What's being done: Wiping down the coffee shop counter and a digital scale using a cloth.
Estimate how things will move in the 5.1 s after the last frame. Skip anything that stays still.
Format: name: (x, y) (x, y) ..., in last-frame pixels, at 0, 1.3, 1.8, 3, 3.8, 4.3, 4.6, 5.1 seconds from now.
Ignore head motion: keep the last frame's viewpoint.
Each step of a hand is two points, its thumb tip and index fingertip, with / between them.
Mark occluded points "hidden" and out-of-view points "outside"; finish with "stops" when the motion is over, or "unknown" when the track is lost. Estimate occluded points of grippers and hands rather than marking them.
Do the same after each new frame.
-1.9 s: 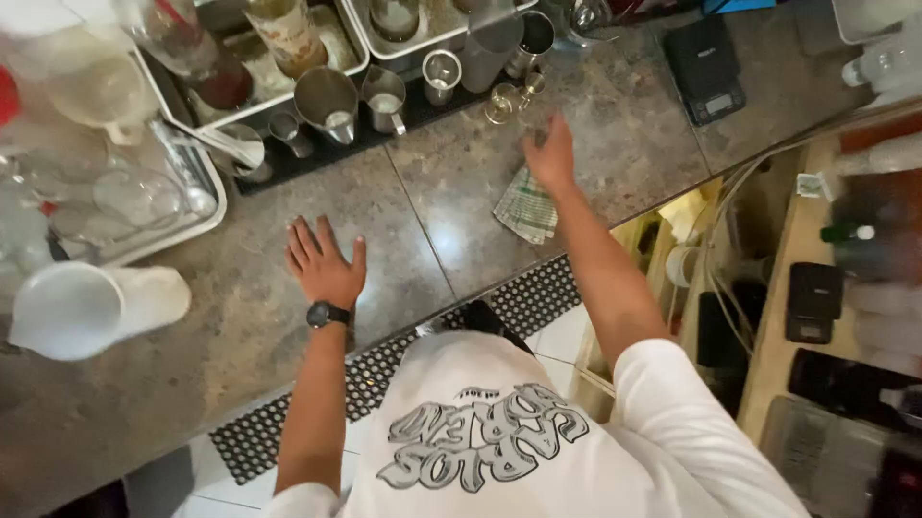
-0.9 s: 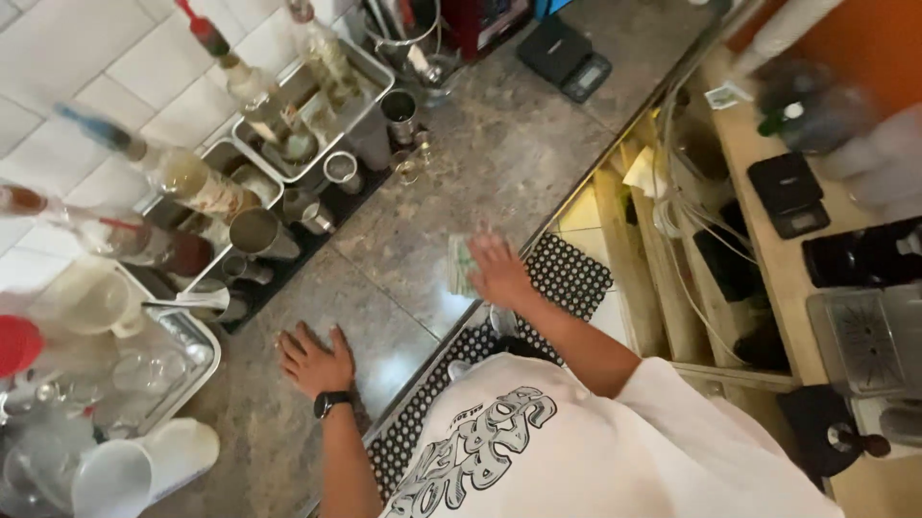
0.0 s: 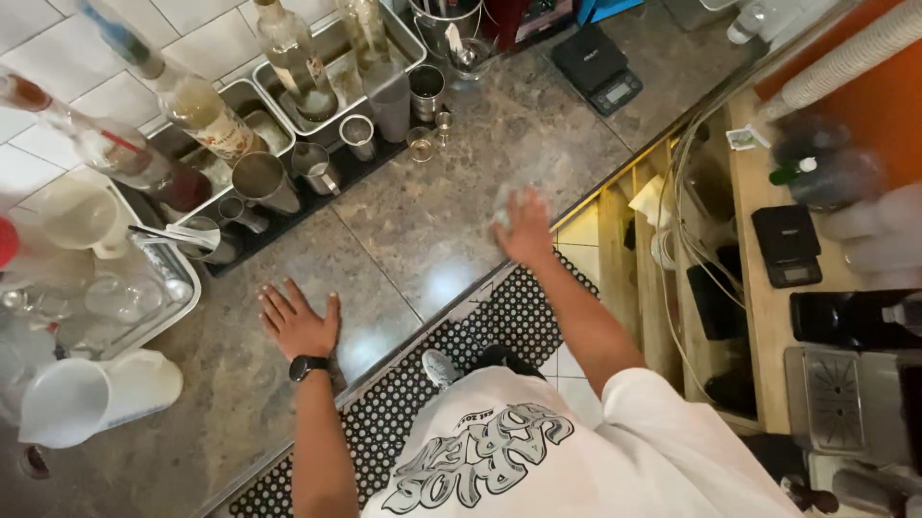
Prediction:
green striped cloth: (511, 219) (508, 214) (486, 229) (473, 255) (463, 259) (372, 332) (460, 244) (470, 230)
left hand: (338, 295)/(287, 281) (332, 305)/(284, 291) (334, 337)/(297, 322) outside (329, 383)/(300, 357) (321, 370)/(300, 345) (336, 367)/(313, 339) (359, 331)/(326, 319)
right hand: (492, 223)/(511, 189) (486, 212)/(511, 183) (470, 249)/(485, 213) (456, 285)/(464, 241) (438, 284)/(452, 250) (352, 362)/(344, 327) (434, 257)/(451, 229) (465, 253)/(467, 221)

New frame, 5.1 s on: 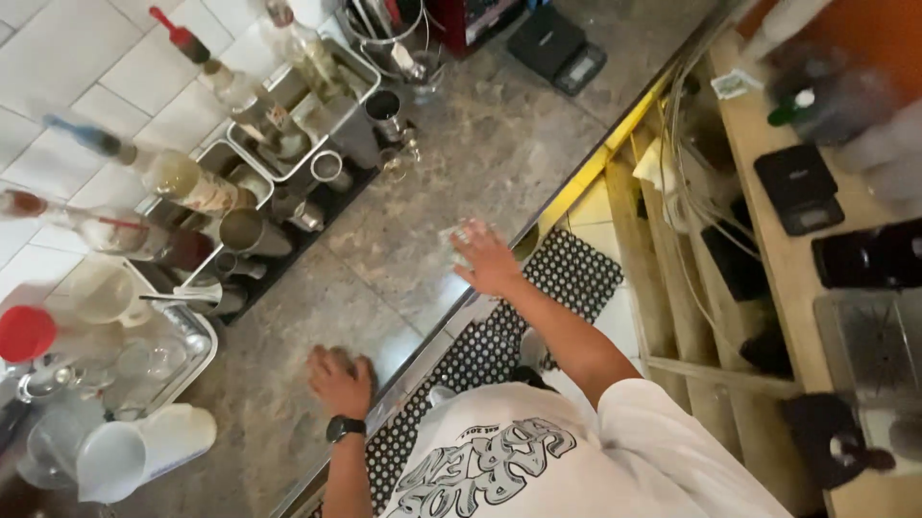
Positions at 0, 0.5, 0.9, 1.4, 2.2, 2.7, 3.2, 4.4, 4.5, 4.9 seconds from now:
green striped cloth: (462, 243) (556, 142) (530, 176) (517, 173) (530, 180) (529, 175) (530, 174) (492, 178) (480, 176) (495, 205)
left hand: (361, 355)/(330, 347) (433, 280)/(420, 271) (421, 271)/(397, 259) (413, 279)/(388, 259) (324, 309)/(289, 314) stops
right hand: (453, 267)/(452, 236) (538, 152)/(562, 120) (521, 195)/(527, 158) (499, 185)/(523, 153) (510, 191)/(533, 154) (513, 188)/(533, 154) (513, 185)/(535, 150) (474, 192)/(499, 153) (463, 189)/(482, 156) (481, 222)/(494, 177)

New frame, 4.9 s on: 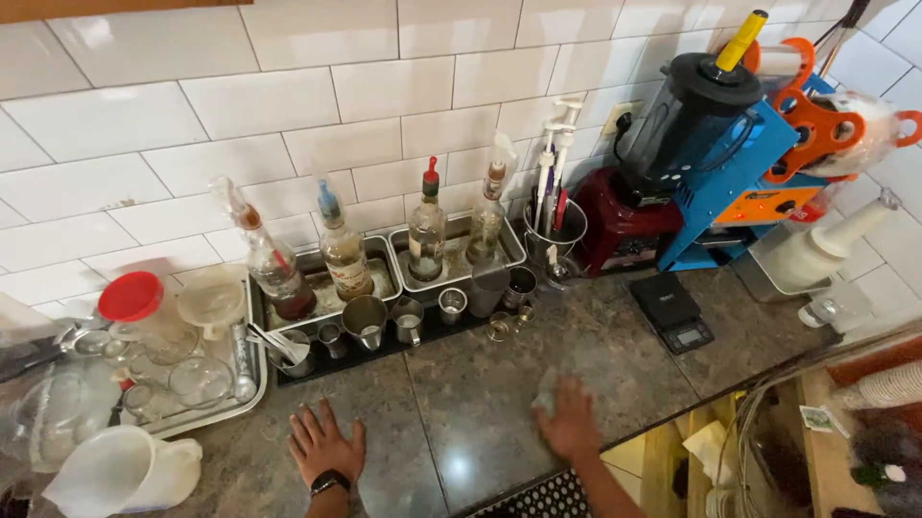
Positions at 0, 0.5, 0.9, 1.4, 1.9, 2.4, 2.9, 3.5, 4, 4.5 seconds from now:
green striped cloth: (555, 394) (537, 349) (531, 393) (502, 391) (511, 371) (550, 389) (556, 400) (546, 406) (498, 427) (478, 395)
right hand: (536, 405)/(563, 369) (519, 358)/(548, 329) (510, 403)/(541, 366) (481, 406)/(510, 371) (494, 378)/(519, 349) (528, 391)/(568, 374) (536, 409)/(572, 381) (529, 414)/(558, 382) (474, 452)/(497, 404) (460, 409)/(487, 369)

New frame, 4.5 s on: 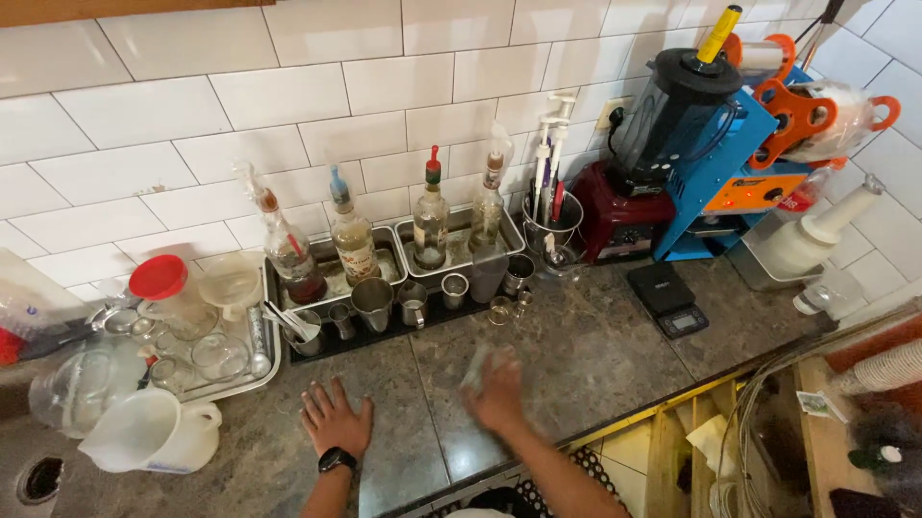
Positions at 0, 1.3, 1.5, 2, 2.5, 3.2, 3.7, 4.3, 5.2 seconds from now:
green striped cloth: (483, 371) (516, 358) (469, 407) (516, 352) (543, 386) (564, 383) (489, 417) (506, 382) (477, 417)
right hand: (465, 384)/(492, 347) (502, 368)/(524, 336) (453, 429)/(471, 384) (501, 360)/(521, 337) (526, 400)/(548, 364) (550, 390)/(578, 366) (473, 432)/(492, 389) (489, 394)/(514, 361) (459, 437)/(476, 400)

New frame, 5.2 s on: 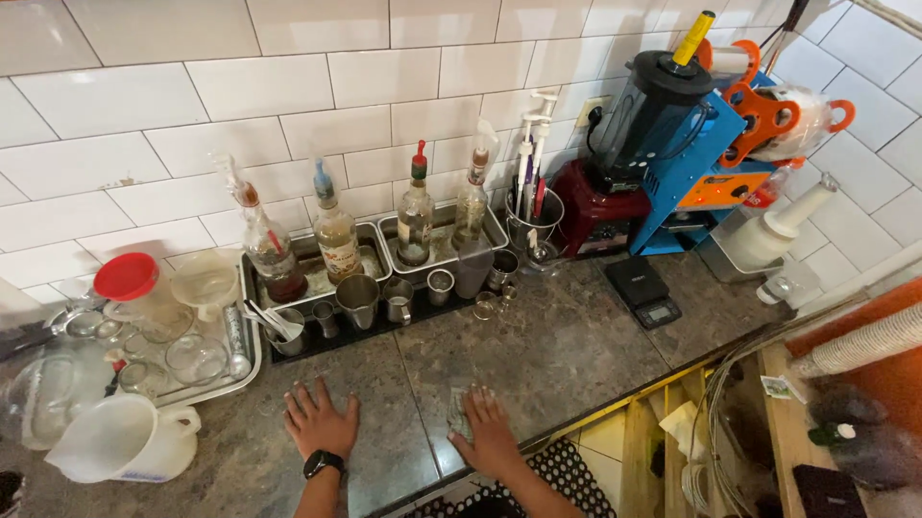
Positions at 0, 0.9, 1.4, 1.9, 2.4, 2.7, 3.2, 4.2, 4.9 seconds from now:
green striped cloth: (467, 411) (508, 409) (461, 419) (539, 371) (519, 392) (499, 363) (535, 376) (503, 364) (526, 360)
right hand: (450, 432)/(466, 395) (491, 416)/(511, 377) (441, 440)/(456, 404) (527, 368)/(558, 352) (505, 408)/(522, 373) (486, 368)/(510, 342) (519, 383)/(549, 358) (487, 370)/(516, 346) (509, 363)/(542, 345)

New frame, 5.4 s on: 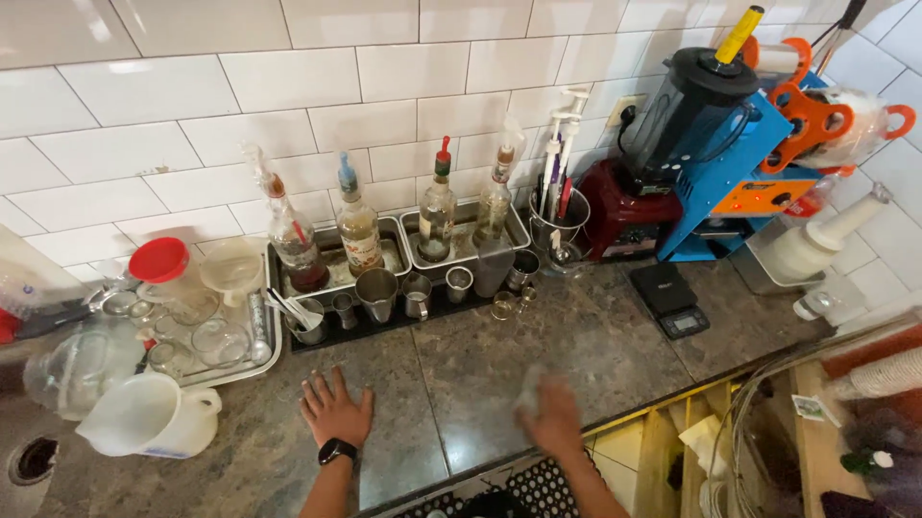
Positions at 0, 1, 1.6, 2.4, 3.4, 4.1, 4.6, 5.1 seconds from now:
green striped cloth: (534, 393) (520, 368) (570, 380) (594, 362) (547, 377) (513, 399) (543, 370) (581, 359)
left hand: (368, 390)/(332, 367) (365, 393)/(327, 373) (370, 394)/(334, 373) (372, 393)/(335, 376) (346, 428)/(301, 435) stops
right hand: (518, 405)/(537, 375) (505, 371)/(532, 347) (552, 385)/(586, 366) (576, 368)/(609, 347) (534, 393)/(553, 360) (499, 418)/(514, 375) (529, 380)/(548, 350) (568, 363)/(592, 346)

